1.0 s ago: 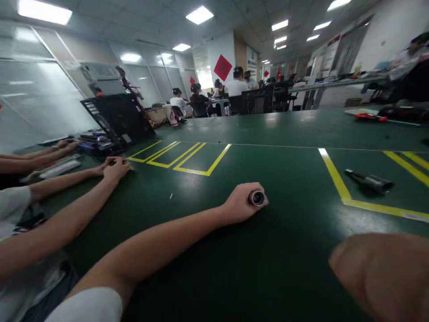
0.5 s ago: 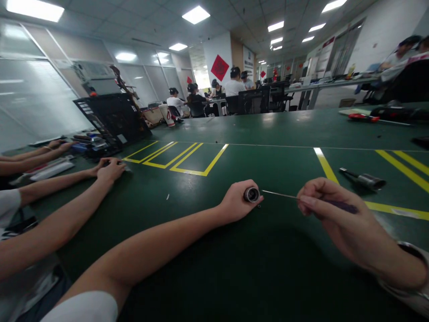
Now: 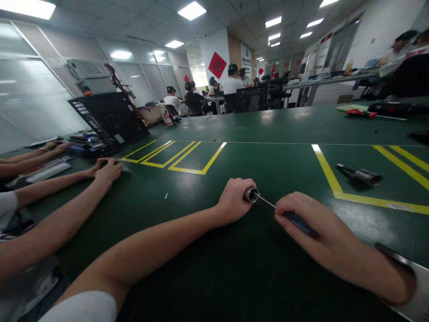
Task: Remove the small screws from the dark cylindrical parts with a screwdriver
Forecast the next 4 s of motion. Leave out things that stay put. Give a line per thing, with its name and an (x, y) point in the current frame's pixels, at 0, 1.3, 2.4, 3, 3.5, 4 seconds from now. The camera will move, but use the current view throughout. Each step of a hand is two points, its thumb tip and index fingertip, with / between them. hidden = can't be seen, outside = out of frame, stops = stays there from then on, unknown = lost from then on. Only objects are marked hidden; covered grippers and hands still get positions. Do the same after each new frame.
purple-handled screwdriver: (285, 215) (281, 207) (283, 202) (284, 200) (290, 200) (291, 200)
right hand: (282, 219)/(276, 222) (285, 211)/(284, 220) (290, 199)/(289, 205) (293, 195)/(294, 201) (296, 194)/(300, 199) (296, 193)/(301, 200)

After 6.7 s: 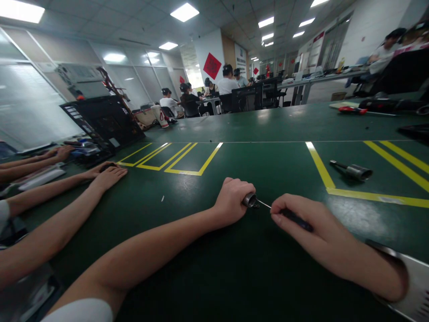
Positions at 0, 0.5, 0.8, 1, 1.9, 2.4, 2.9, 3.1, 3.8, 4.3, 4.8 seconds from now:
purple-handled screwdriver: (282, 211) (277, 199) (281, 213) (271, 208) (282, 211) (278, 199) (281, 208) (276, 202) (280, 200) (284, 200) (286, 201)
right hand: (275, 217)/(272, 223) (284, 194)/(282, 200) (276, 217)/(271, 224) (277, 214)/(276, 224) (277, 214)/(274, 221) (283, 195)/(282, 201) (277, 209)/(276, 218) (281, 201)/(281, 210) (284, 193)/(283, 198) (287, 193)/(290, 198) (288, 194)/(291, 200)

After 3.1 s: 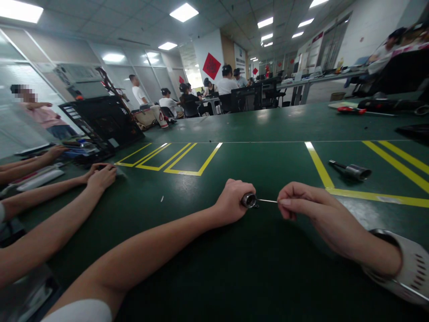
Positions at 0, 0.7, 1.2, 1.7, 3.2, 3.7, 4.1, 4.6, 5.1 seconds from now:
dark cylindrical metal part: (249, 200) (247, 198) (247, 199) (247, 198) (248, 215) (251, 218) stops
purple-handled screwdriver: (276, 202) (280, 200) (283, 200) (285, 201) (286, 192) stops
left hand: (249, 201)/(251, 201) (251, 201)/(251, 200) (247, 200)/(249, 200) (245, 199)/(249, 199) (254, 240)/(256, 219) (259, 244)/(260, 218) (262, 243)/(269, 208) (263, 249)/(271, 212) (262, 245)/(266, 216)
right hand: (281, 201)/(280, 210) (284, 193)/(283, 198) (286, 193)/(290, 198) (288, 194)/(291, 200) (290, 190)/(290, 195) (286, 191)/(285, 197) (285, 192)/(285, 197) (281, 193)/(279, 194) (280, 197)/(279, 194)

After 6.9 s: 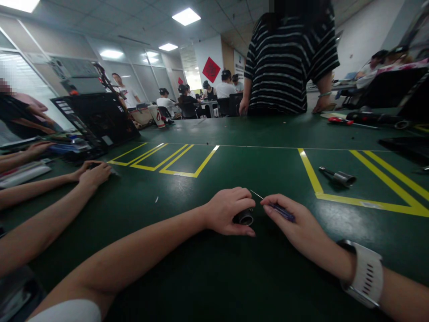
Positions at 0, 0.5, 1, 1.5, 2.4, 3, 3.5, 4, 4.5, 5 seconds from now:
dark cylindrical metal part: (245, 218) (243, 218) (246, 219) (243, 207) (239, 188) (245, 192) stops
purple-handled screwdriver: (272, 205) (272, 205) (267, 216) (267, 216) (280, 207) (283, 211) (273, 215) (268, 222) (283, 215) (278, 212)
left hand: (256, 240)/(254, 210) (257, 241)/(257, 210) (262, 236)/(254, 212) (257, 233)/(249, 219) (242, 188)/(248, 181) (245, 197)/(248, 181) (247, 200)/(248, 184) (246, 197)/(247, 188) stops
right hand: (266, 208)/(260, 209) (268, 211)/(260, 209) (265, 222)/(254, 220) (267, 221)/(254, 219) (273, 202)/(272, 216) (271, 209)/(270, 220) (266, 220)/(257, 211) (263, 225)/(251, 216) (273, 213)/(268, 216) (269, 210)/(266, 217)

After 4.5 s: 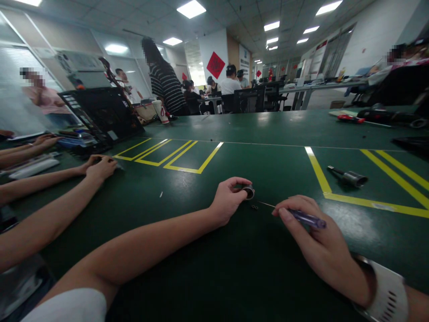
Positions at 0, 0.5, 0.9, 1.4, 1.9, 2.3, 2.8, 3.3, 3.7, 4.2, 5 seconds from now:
dark cylindrical metal part: (247, 192) (248, 191) (248, 190) (249, 191) (250, 192) (250, 194) (249, 195) (246, 225) (279, 313) (264, 273) (248, 238)
purple-handled screwdriver: (292, 214) (286, 210) (293, 206) (289, 213) (278, 216) (277, 219) (274, 222) (300, 196) (284, 201) (283, 221) (320, 246)
left hand: (251, 193)/(252, 184) (249, 195)/(251, 182) (250, 195)/(252, 183) (251, 196)/(253, 182) (255, 196)/(254, 183) (253, 195)/(255, 186) (253, 195)/(255, 187) (256, 224)/(260, 215) outside/(283, 297) (267, 288)/(268, 256) (256, 244)/(256, 226)
right hand: (282, 212)/(275, 214) (276, 208)/(273, 215) (282, 200)/(283, 218) (279, 212)/(277, 217) (274, 220)/(262, 210) (272, 222)/(261, 212) (271, 223)/(259, 216) (292, 190)/(286, 201) (278, 196)/(274, 206) (272, 223)/(273, 232) (299, 244)/(293, 257)

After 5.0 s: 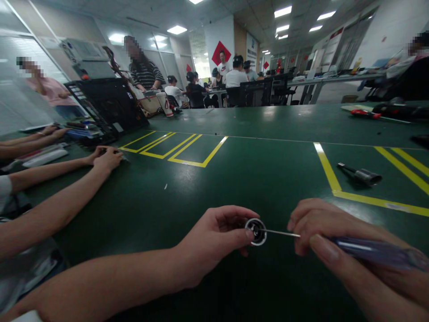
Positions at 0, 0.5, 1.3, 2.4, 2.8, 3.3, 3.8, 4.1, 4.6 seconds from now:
dark cylindrical metal part: (254, 232) (249, 234) (249, 235) (261, 173) (261, 178) stops
purple-handled screwdriver: (335, 244) (314, 269) (284, 265) (303, 193) (302, 199) (304, 194) (298, 194) (296, 191) (295, 191)
left hand: (263, 238)/(262, 221) (257, 232)/(263, 224) (255, 233)/(264, 226) (278, 185)/(267, 173) (277, 183)/(265, 181) (280, 183)/(264, 180) (272, 185)/(266, 185) stops
right hand: (311, 241)/(303, 254) (290, 261)/(293, 277) (287, 266)/(286, 289) (293, 189)/(286, 190) (288, 194)/(281, 197) (292, 188)/(281, 189) (290, 189)/(283, 192) (293, 187)/(286, 191) (294, 187)/(286, 189)

